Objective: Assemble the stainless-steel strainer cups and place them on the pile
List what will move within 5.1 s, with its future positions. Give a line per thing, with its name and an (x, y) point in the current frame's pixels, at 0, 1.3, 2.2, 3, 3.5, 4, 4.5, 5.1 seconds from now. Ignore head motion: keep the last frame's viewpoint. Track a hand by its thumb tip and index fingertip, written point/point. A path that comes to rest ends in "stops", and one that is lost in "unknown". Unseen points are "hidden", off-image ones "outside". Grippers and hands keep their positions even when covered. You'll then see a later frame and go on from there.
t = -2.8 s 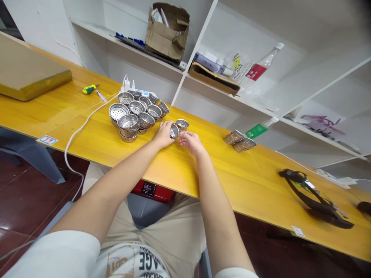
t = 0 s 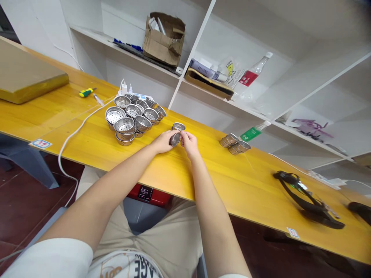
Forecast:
left hand: (174, 146)/(182, 133) (173, 124)/(175, 140) (172, 130)/(175, 143) (170, 127)/(174, 135) (170, 128)/(177, 135) (175, 129)/(179, 141) stops
right hand: (181, 129)/(182, 139) (176, 130)/(176, 142) (173, 133)/(176, 144) (175, 133)/(177, 134) (175, 134)/(177, 135) (171, 139)/(178, 137) stops

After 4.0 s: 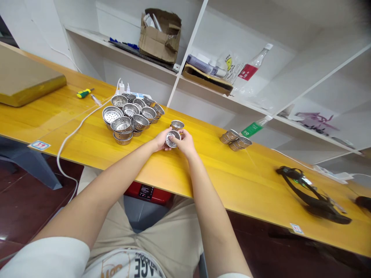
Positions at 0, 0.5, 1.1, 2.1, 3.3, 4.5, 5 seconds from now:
left hand: (172, 127)/(177, 138) (173, 126)/(177, 139) (174, 128)/(177, 140) (174, 129)/(177, 140) (173, 127)/(178, 140) (168, 123)/(174, 128) (172, 122)/(176, 130)
right hand: (169, 136)/(176, 135) (172, 136)/(176, 135) (170, 135)/(176, 137) (168, 137)/(177, 136) (175, 130)/(177, 135) (166, 138)/(167, 138) (168, 132)/(172, 138)

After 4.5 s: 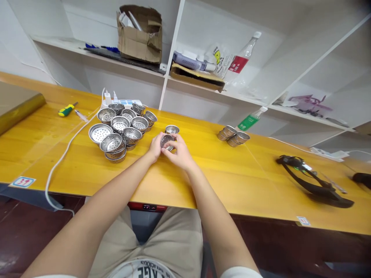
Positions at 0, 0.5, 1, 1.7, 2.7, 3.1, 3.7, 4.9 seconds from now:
perforated steel strainer cup: (168, 143) (169, 143) (170, 143) (174, 144) (168, 146) (169, 145) (169, 146) (190, 133)
left hand: (162, 132)/(169, 136) (166, 131)/(172, 137) (169, 132)/(173, 138) (172, 134)/(176, 139) (168, 131)/(173, 142) (169, 131)/(173, 143) (170, 133)/(174, 142) (166, 140)/(165, 128)
right hand: (162, 150)/(163, 149) (164, 143)/(168, 149) (167, 142)/(171, 150) (171, 140)/(174, 146) (170, 143)/(172, 142) (172, 142)/(173, 143) (172, 142)/(172, 143) (191, 132)/(192, 136)

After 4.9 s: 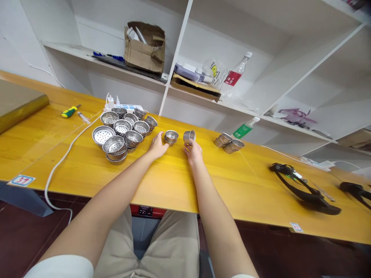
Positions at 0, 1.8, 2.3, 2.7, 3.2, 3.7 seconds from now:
perforated steel strainer cup: (189, 138) (166, 139) (160, 134) (154, 130) stops
short stack of steel strainer cups: (171, 138) (163, 143) (158, 139) (152, 135) stops
left hand: (166, 144)/(165, 133) (185, 163)/(194, 159) unknown
right hand: (190, 138)/(191, 142) (166, 145)/(170, 138) unknown

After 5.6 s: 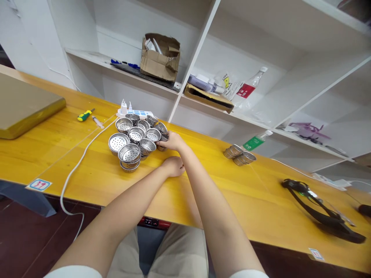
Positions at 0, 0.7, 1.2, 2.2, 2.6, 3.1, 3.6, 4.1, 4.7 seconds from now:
perforated steel strainer cup: (235, 150) (235, 150) (235, 150) (235, 150) (235, 150) (233, 148) (230, 151) (179, 151) (179, 156)
right hand: (157, 143)/(163, 135) (163, 147)/(163, 137) (163, 147)/(162, 140) (157, 146)/(163, 132) (162, 139)/(172, 124) (230, 148)/(234, 147) (228, 150)/(227, 152) (178, 160)/(174, 158) (175, 165)/(175, 164)

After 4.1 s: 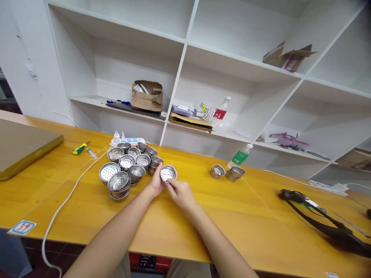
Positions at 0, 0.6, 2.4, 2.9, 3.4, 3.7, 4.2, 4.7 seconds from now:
perforated steel strainer cup: (168, 174) (170, 180) (172, 184) (175, 185) stops
left hand: (163, 161)/(173, 168) (169, 165)/(169, 174) (169, 167)/(171, 178) (174, 169)/(174, 175) (172, 169)/(173, 174) (175, 169)/(175, 176) (177, 175)/(175, 177) (178, 176)/(175, 178)
right hand: (169, 183)/(165, 182) (167, 189)/(168, 188) (185, 171)/(185, 185) unknown

